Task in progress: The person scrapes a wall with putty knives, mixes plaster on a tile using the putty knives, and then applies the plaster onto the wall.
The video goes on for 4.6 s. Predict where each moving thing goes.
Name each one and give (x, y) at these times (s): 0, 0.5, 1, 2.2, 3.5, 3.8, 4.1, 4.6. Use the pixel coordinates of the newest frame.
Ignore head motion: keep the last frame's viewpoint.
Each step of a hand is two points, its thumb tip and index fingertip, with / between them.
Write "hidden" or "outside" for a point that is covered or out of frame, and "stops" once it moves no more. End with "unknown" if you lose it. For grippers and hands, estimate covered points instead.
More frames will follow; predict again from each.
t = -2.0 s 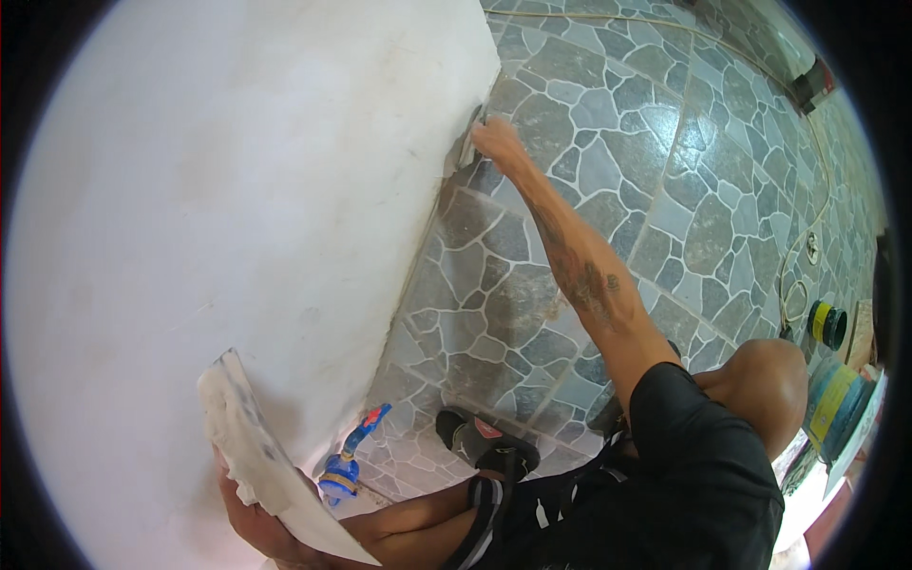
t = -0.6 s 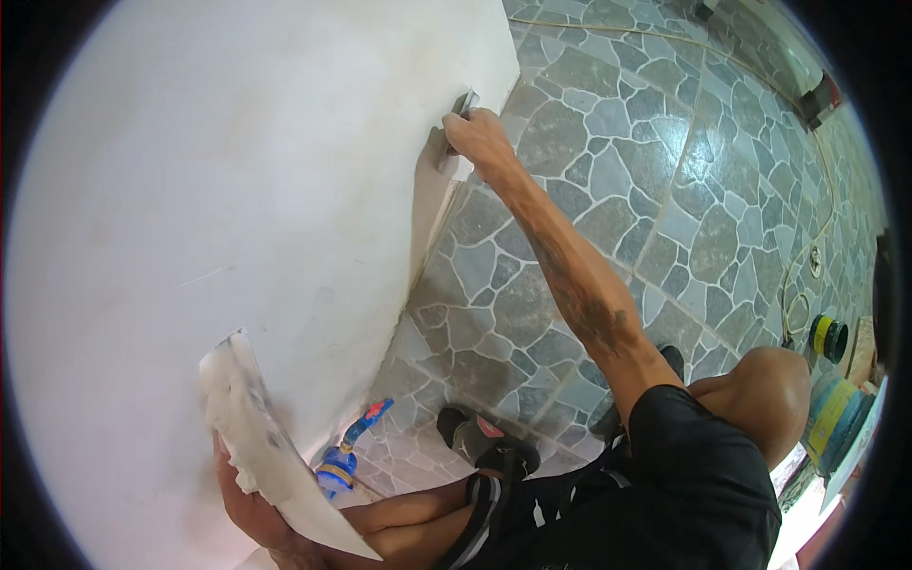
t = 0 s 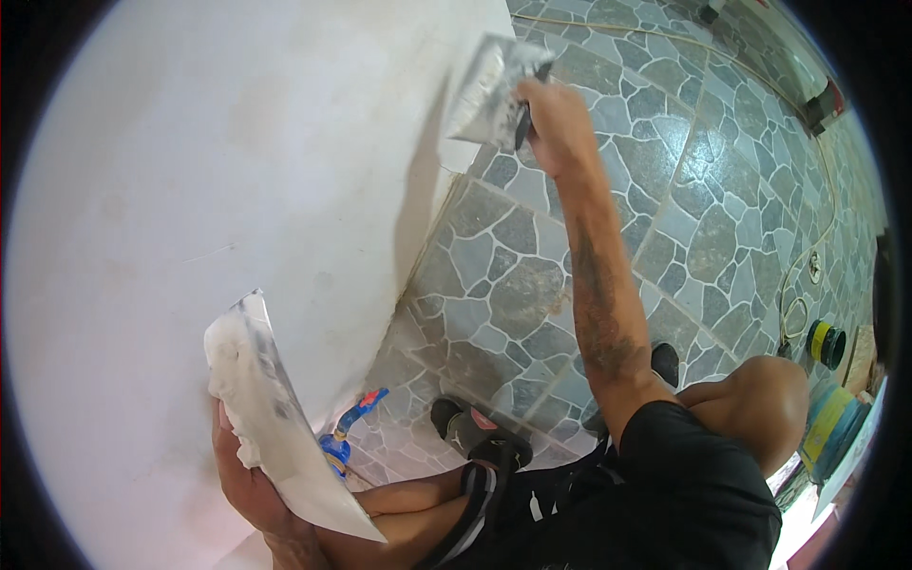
wide plaster-covered putty knife: (271, 413) (262, 423) (262, 424) (272, 416) (308, 352) (334, 333) (337, 337) (349, 335)
metal putty knife with black grip: (497, 94) (482, 170) (446, 117) (456, 87) (408, 83) (473, 106) (388, 341) (414, 323)
left hand: (231, 428)/(233, 408) (212, 430)/(231, 416) (214, 431)/(232, 417) (231, 419)/(231, 392) (248, 341)/(272, 292) (267, 318)/(292, 281) (284, 316)/(309, 280) (290, 322)/(309, 285)
right hand: (509, 90)/(501, 105) (488, 167)/(493, 174) (444, 103)/(449, 117) (459, 72)/(456, 90) (441, 104)/(399, 80) (501, 131)/(449, 95) (452, 342)/(364, 347) (487, 340)/(427, 329)

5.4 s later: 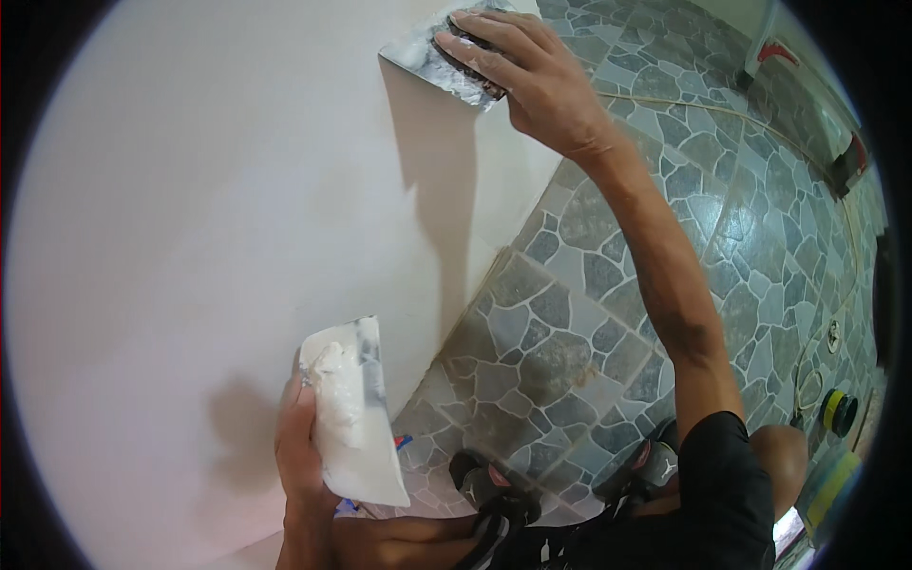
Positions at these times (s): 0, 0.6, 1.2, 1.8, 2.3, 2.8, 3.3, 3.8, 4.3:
wide plaster-covered putty knife: (351, 413) (345, 410) (340, 432) (320, 440) (319, 442) (306, 450) (312, 449) (320, 446) (309, 438)
metal putty knife with black grip: (449, 54) (507, 186) (369, 76) (493, 213) (547, 165) (467, 148) (527, 183) (569, 120) (492, 210)
left hand: (306, 389)/(333, 353) (298, 388)/(326, 355) (290, 404)/(319, 373) (271, 418)/(300, 398) (267, 423)/(294, 398) (257, 430)/(282, 415) (267, 432)/(291, 405) (277, 428)/(305, 406) (261, 419)/(287, 412)
right hand: (497, 67)/(437, 40) (520, 205)/(500, 182) (441, 69)/(363, 51) (511, 230)/(481, 216) (548, 199)/(542, 173) (475, 192)/(484, 150) (532, 179)/(534, 187) (569, 135)/(570, 130) (505, 234)/(496, 196)

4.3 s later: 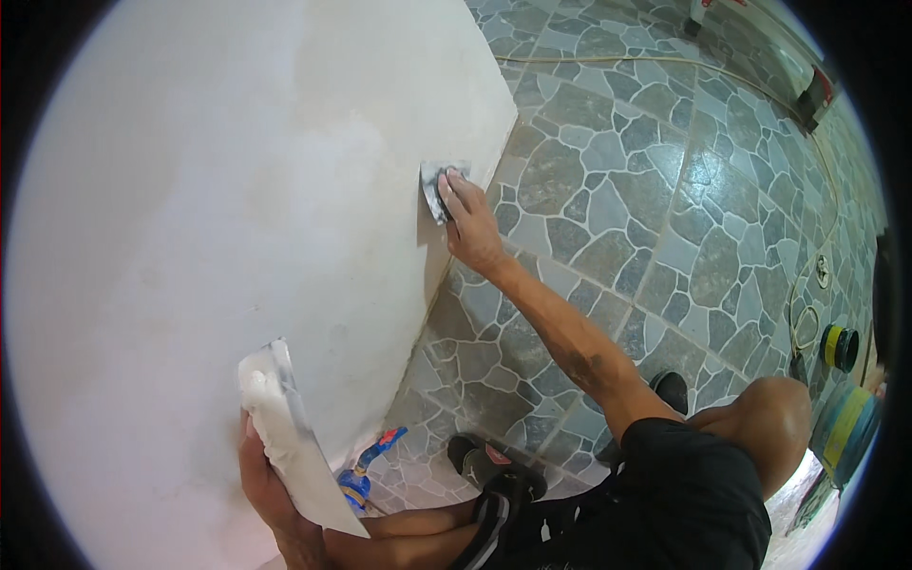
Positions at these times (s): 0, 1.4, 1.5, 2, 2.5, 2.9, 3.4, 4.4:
wide plaster-covered putty knife: (289, 436) (284, 461) (279, 461) (282, 462) (278, 460) (290, 447) (286, 455) (284, 457)
metal putty knife with black grip: (443, 190) (476, 137) (455, 158) (485, 152) (481, 50) (453, 170) (462, 121) (523, 130)
left hand: (241, 423)/(264, 413) (239, 446)/(263, 442) (239, 448)/(263, 445) (241, 446)/(264, 439) (247, 446)/(265, 444) (243, 434)/(266, 429) (246, 439)/(268, 435) (246, 444)/(265, 437)
right hand: (461, 211)/(444, 175) (478, 159)/(479, 148) (470, 164)/(468, 153) (487, 144)/(493, 156) (494, 72)/(494, 60) (475, 188)/(462, 152) (479, 136)/(476, 131) (518, 155)/(512, 143)

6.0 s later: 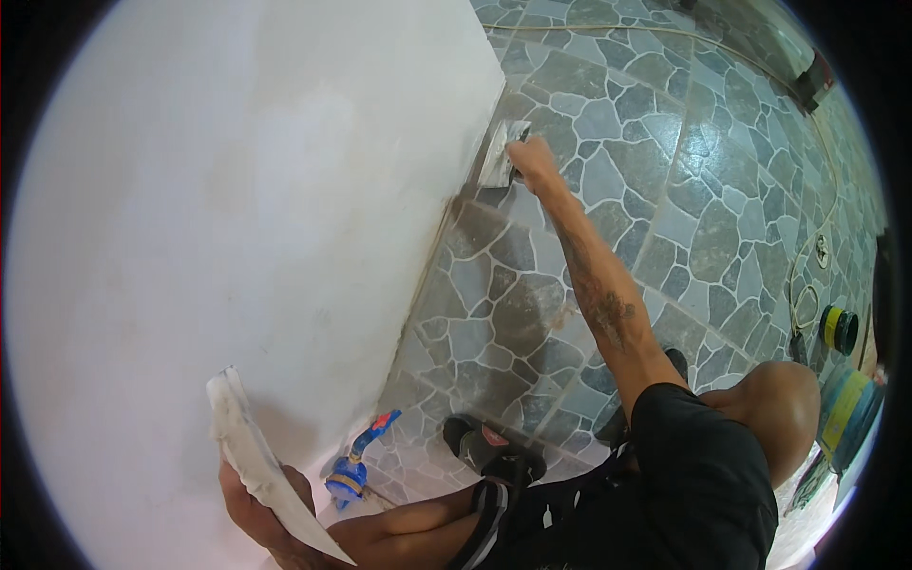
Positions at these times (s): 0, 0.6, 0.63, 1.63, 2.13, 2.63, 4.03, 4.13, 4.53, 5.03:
wide plaster-covered putty knife: (259, 467) (253, 481) (253, 482) (239, 484) (262, 481) (263, 478) (268, 477) (266, 477) (266, 467) (294, 442)
metal putty knife with black grip: (503, 152) (490, 155) (490, 155) (442, 161) (471, 164) (403, 214) (409, 136) (393, 109) (409, 205) (449, 149)
left hand: (234, 458)/(245, 446) (224, 474)/(204, 436) (224, 476)/(204, 439) (218, 475)/(231, 441) (243, 467)/(238, 452) (240, 467)/(232, 442) (229, 464)/(249, 437) (229, 470)/(237, 429) (244, 459)/(247, 430) (231, 435)/(252, 403)
right hand: (510, 146)/(513, 154) (492, 150)/(494, 156) (487, 152)/(490, 157) (459, 188)/(443, 149) (475, 185)/(463, 147) (429, 230)/(406, 195) (435, 165)/(410, 129) (430, 133)/(395, 102) (432, 216)/(405, 195) (472, 151)/(456, 153)

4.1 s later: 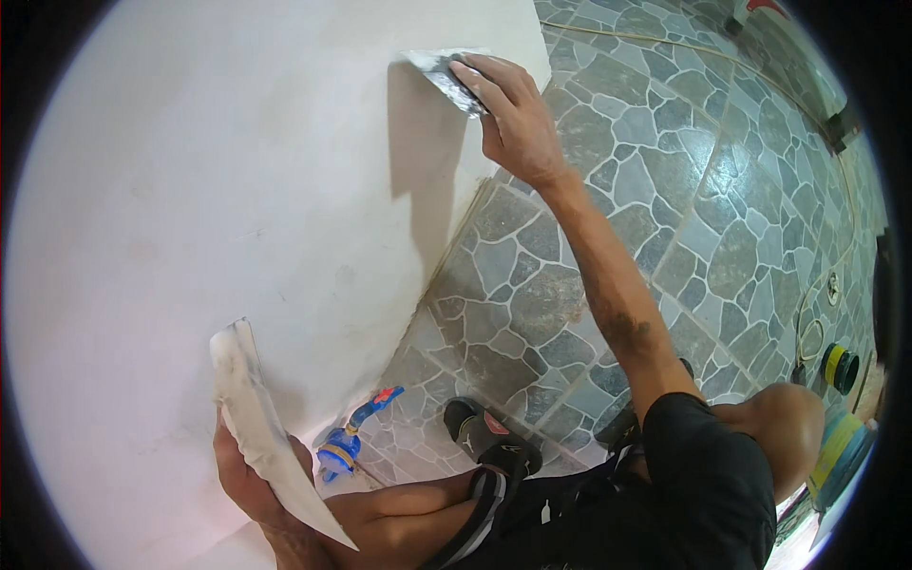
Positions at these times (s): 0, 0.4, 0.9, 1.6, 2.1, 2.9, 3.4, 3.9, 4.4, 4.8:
wide plaster-covered putty knife: (265, 433) (268, 422) (304, 396) (324, 363) (333, 361) (335, 370) (212, 344) (286, 325) (321, 325) (341, 304)
metal putty knife with black grip: (452, 80) (448, 178) (501, 127) (386, 358) (439, 322) (382, 380) (404, 324) (366, 324) (378, 305) (390, 296)
left hand: (227, 421)/(242, 379) (245, 410)/(254, 380) (237, 381)/(265, 351) (278, 337)/(308, 306) (271, 343)/(295, 306) (283, 347)/(309, 320) (195, 401)/(185, 366) (273, 398)/(235, 368) (315, 388)/(297, 346) (315, 383)/(319, 329)
right hand: (482, 110)/(456, 73) (468, 193)/(447, 167) (523, 131)/(507, 132) (432, 366)/(374, 372) (494, 316)/(419, 302) (442, 371)/(378, 374) (433, 288)/(417, 295) (392, 286)/(375, 291) (400, 264)/(377, 270) (411, 255)/(387, 262)

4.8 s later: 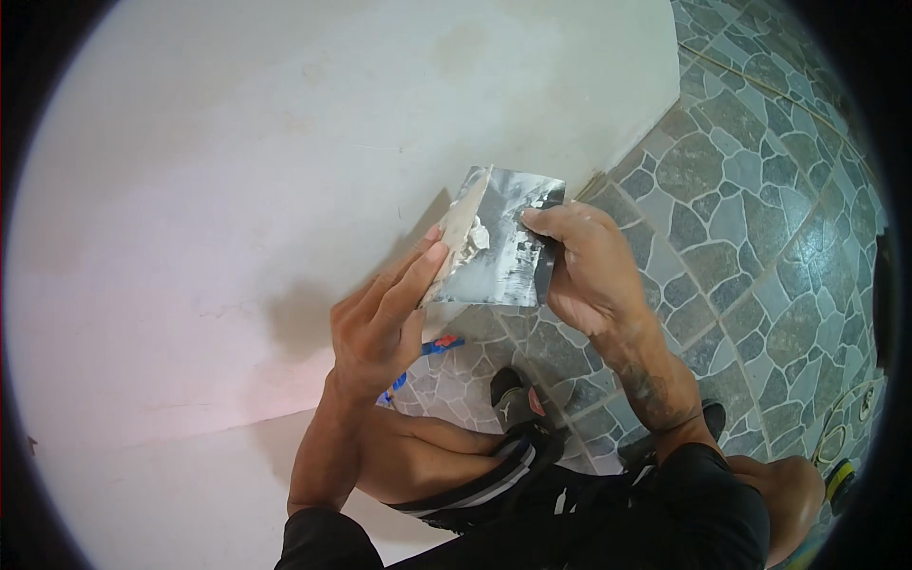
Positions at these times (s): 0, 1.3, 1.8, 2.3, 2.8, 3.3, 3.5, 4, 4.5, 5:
wide plaster-covered putty knife: (459, 231) (415, 335) (420, 268) (428, 279) (443, 284) (420, 276) (418, 288) (395, 299) (392, 303) (376, 309)
metal putty knife with black grip: (504, 237) (439, 282) (544, 227) (502, 256) (536, 256) (667, 146) (621, 195) (599, 204) (596, 201) (587, 180)
left hand: (407, 294)/(437, 243) (401, 257)/(431, 239) (380, 246)/(410, 226) (398, 245)/(424, 227) (411, 251)/(435, 238) (384, 248)/(412, 225) (376, 256)/(407, 230) (357, 275)/(387, 250) (359, 277)/(384, 252) (344, 278)/(363, 251)
right hand: (533, 208)/(510, 208) (490, 320)/(439, 276) (554, 271)/(524, 227) (537, 303)/(490, 276) (578, 291)/(528, 270) (682, 157)/(671, 148) (636, 189)/(631, 189) (608, 201)/(605, 205) (603, 192)/(603, 196) (579, 177)/(584, 184)

